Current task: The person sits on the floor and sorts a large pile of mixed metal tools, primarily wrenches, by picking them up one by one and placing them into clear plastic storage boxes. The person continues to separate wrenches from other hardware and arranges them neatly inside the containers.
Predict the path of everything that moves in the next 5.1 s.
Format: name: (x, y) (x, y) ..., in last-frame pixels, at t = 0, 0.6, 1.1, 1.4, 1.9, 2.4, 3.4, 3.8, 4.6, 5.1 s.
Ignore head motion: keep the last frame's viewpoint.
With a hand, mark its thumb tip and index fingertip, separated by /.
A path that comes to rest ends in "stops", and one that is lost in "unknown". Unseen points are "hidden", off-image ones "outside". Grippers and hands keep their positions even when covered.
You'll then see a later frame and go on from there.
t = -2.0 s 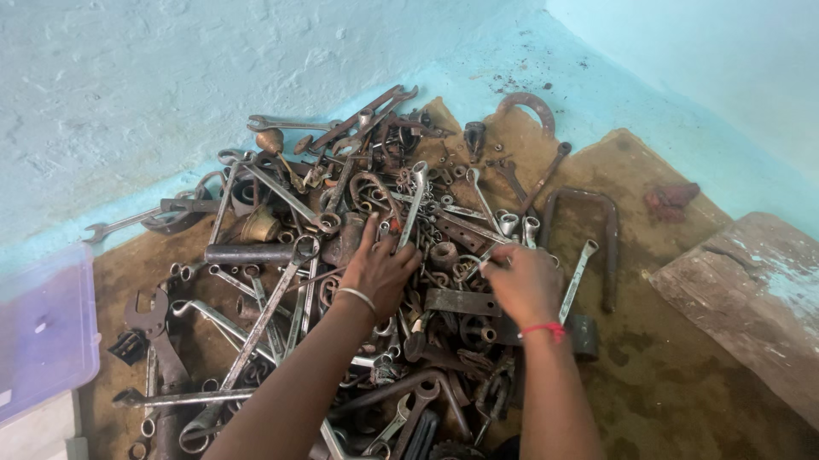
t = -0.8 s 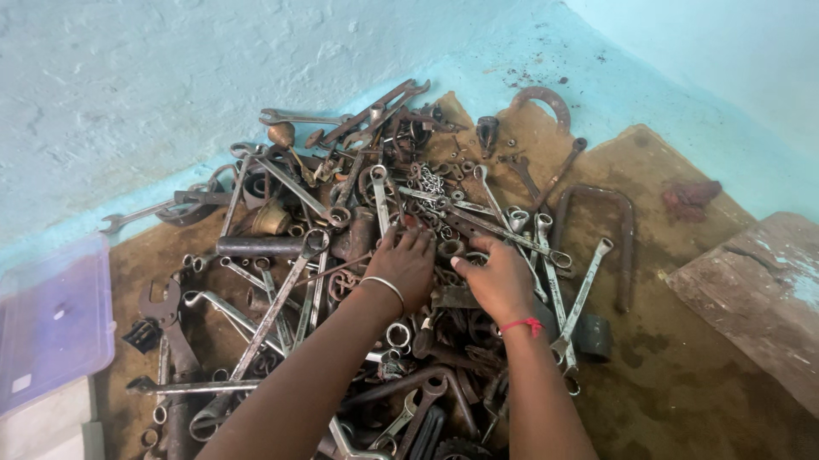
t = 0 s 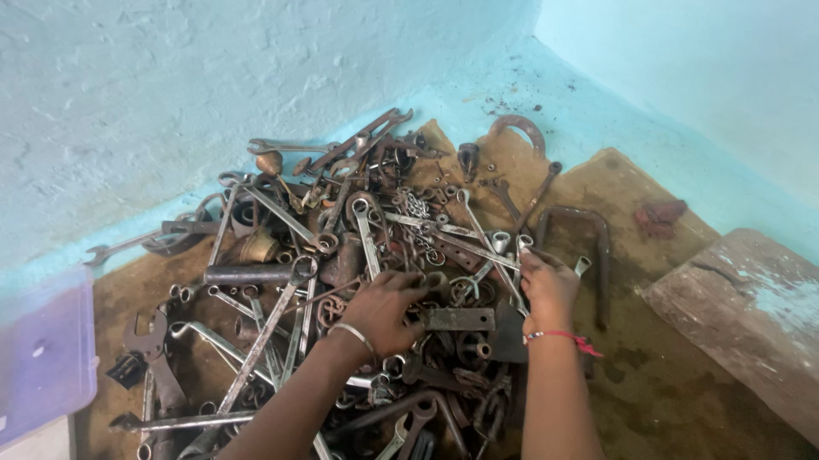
long silver ring spanner: (258, 348) (258, 348) (267, 337) (248, 371) (252, 366) (249, 371) (334, 320) stops
short silver ring spanner: (367, 243) (367, 243) (311, 221) (274, 257) hidden hidden hidden hidden hidden hidden
thin long ring spanner: (484, 252) (484, 252) (483, 234) (502, 240) (503, 247) stops
left hand: (415, 328)/(421, 289) (440, 302)/(427, 263) (367, 277)/(359, 249) (343, 313)/(332, 289) (320, 311)/(315, 317) (320, 294)/(313, 320) (383, 266)/(357, 226) (365, 264)/(357, 238) (371, 259)/(366, 233) (337, 227)/(317, 212)
right hand: (524, 253)/(524, 252) (443, 297)/(446, 253) (487, 259)/(502, 252) (477, 250)/(486, 236) (412, 310)/(406, 295) (421, 280)/(422, 259) (427, 284)/(433, 251) (423, 280)/(433, 250) (426, 275)/(436, 249) (440, 228)/(463, 216)

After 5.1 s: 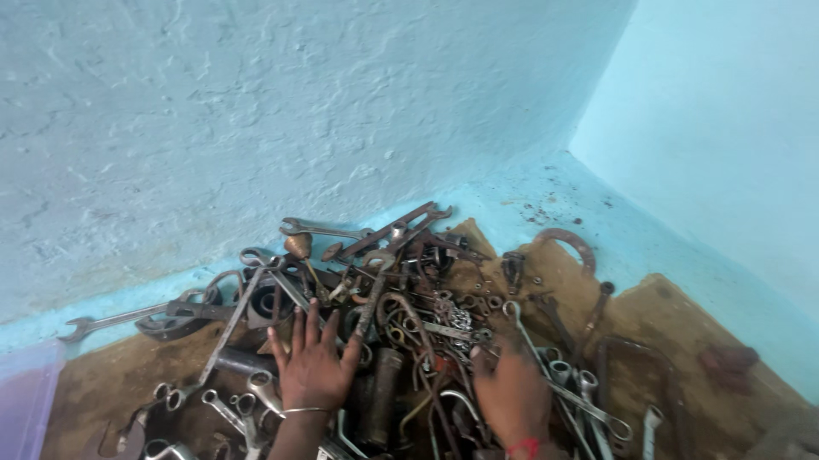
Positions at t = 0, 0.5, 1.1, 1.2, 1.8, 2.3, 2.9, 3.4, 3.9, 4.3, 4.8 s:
large heavy ring spanner: (292, 291) (292, 291) (292, 291) (292, 291) (292, 291) (292, 291) (323, 319) (291, 354) (241, 390) (225, 390) (223, 400)
large combination wrench: (369, 307) (369, 307) (369, 307) (369, 307) (389, 310) (423, 307) stops
left hand: (356, 337)/(332, 312) (354, 341)/(338, 314) (365, 350)/(350, 318) (365, 352)/(352, 306) (361, 353)/(344, 310) (363, 355)/(345, 310) (319, 337)/(315, 307) (313, 346)/(294, 349) (273, 361)/(254, 327) (319, 375)/(293, 361) (319, 370)/(294, 345)
right hand: (476, 355)/(500, 340) (406, 288)/(406, 261) (477, 267)/(483, 275) (455, 257)/(455, 258) (416, 268)/(427, 267) (390, 283)/(399, 274) (400, 296)/(416, 279) (402, 292)/(415, 276) (403, 293)/(416, 279) (402, 296)/(414, 282) (383, 328)/(400, 292)

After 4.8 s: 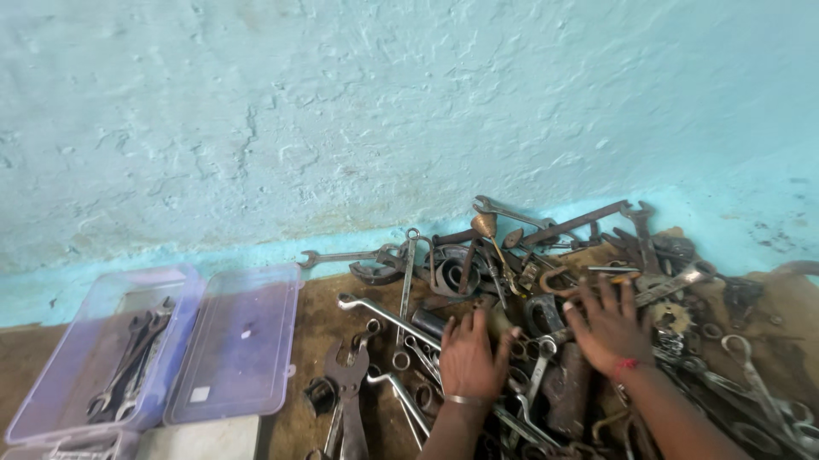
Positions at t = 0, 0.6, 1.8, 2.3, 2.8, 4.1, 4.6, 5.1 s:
slim dark ring spanner: hidden outside outside outside outside outside (263, 371) (294, 347)
left hand: (512, 334)/(486, 305) outside outside outside outside outside (266, 386)/(282, 378) (288, 384)/(286, 362)
right hand: (562, 310)/(582, 279) (555, 455)/(564, 403) outside outside outside outside (456, 430)/(497, 368) (452, 429)/(497, 373)

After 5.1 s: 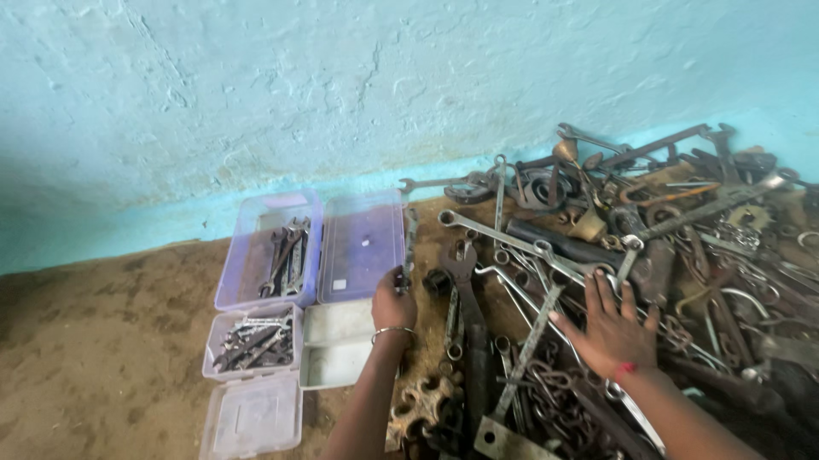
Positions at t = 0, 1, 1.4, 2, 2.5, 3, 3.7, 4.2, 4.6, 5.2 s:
bunch of open-end wrenches: (287, 258) (287, 258) (292, 252) (297, 254) (292, 251) (347, 226) (378, 232) (379, 238) (377, 234) (365, 244)
slim dark ring spanner: (408, 256) (453, 306) stops
left hand: (403, 286)/(398, 270) (293, 275)/(258, 269) (311, 278)/(269, 261) (309, 271)/(286, 270) (298, 264)/(286, 260) (360, 231)/(350, 233) (395, 256)/(368, 235) (373, 246)/(366, 238) (391, 255)/(371, 252) (358, 257)/(344, 259)
right hand: (554, 318)/(591, 276) (432, 291)/(454, 234) stops

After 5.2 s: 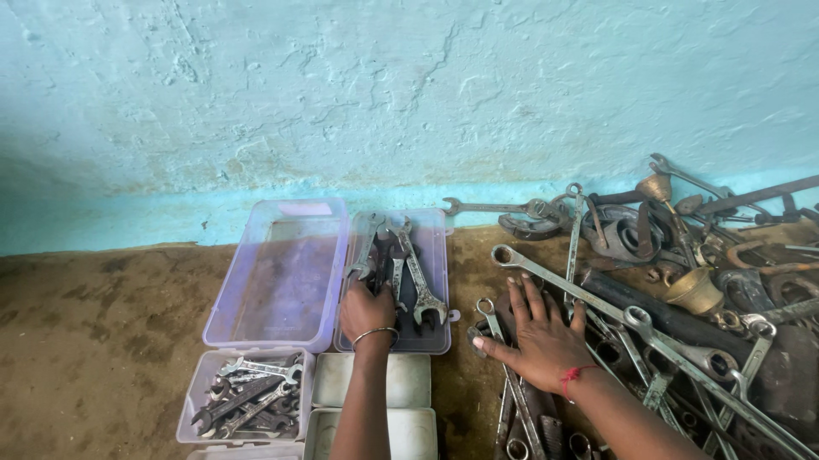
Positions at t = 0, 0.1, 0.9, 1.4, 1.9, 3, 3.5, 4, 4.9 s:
bunch of open-end wrenches: (397, 271) (396, 273) (388, 266) (384, 265) (390, 271) (380, 287) stops
large heavy ring spanner: (604, 308) (604, 308) (604, 308) (604, 308) (604, 308) (604, 308) (604, 308) (604, 308) (598, 327)
slim dark ring spanner: (512, 379) (512, 379) (512, 379) (512, 379) (512, 379) (486, 368) (302, 255) (322, 265) (303, 285)
left hand: (387, 285)/(369, 285) (384, 286)/(360, 279) (402, 281)/(368, 269) (439, 291)/(396, 260) (439, 289)/(424, 265) (495, 346)/(481, 343) (311, 254)/(308, 250) (329, 267)/(322, 251) (406, 309)/(406, 292)
right hand: (480, 343)/(513, 280) (480, 343)/(513, 281) (481, 340)/(516, 279) (483, 338)/(518, 277) (483, 338)/(519, 278) (503, 317)/(515, 276) (491, 317)/(510, 277) (490, 316)/(512, 271) (589, 319)/(579, 298)

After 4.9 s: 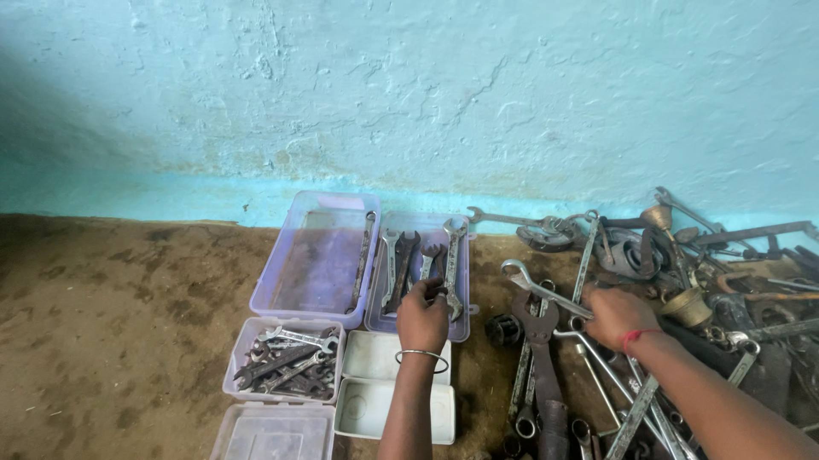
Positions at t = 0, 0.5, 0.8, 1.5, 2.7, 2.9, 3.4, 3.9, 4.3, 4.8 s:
large heavy ring spanner: (608, 322) (479, 227) (402, 273) (346, 268) (252, 342) stops
shiny offset ring spanner: (621, 383) (621, 383) hidden hidden hidden hidden (603, 366) (607, 362) (613, 328) (606, 327)
left hand: (439, 295)/(438, 280) (480, 270)/(490, 257) (400, 291)/(395, 279) (340, 276)/(340, 268) (337, 278)/(329, 252) (451, 297)/(435, 276) (470, 325)/(467, 308) (499, 322)/(498, 306) (589, 373)/(598, 357) (577, 369)/(582, 371)
right hand: (597, 320)/(588, 302) (470, 235)/(480, 224) (457, 300)/(483, 255) (485, 347)/(499, 297) (487, 344)/(503, 287) (530, 318)/(549, 278) (599, 372)/(603, 349) (598, 368)/(603, 350) (614, 351)/(618, 332) (611, 266)/(612, 262)

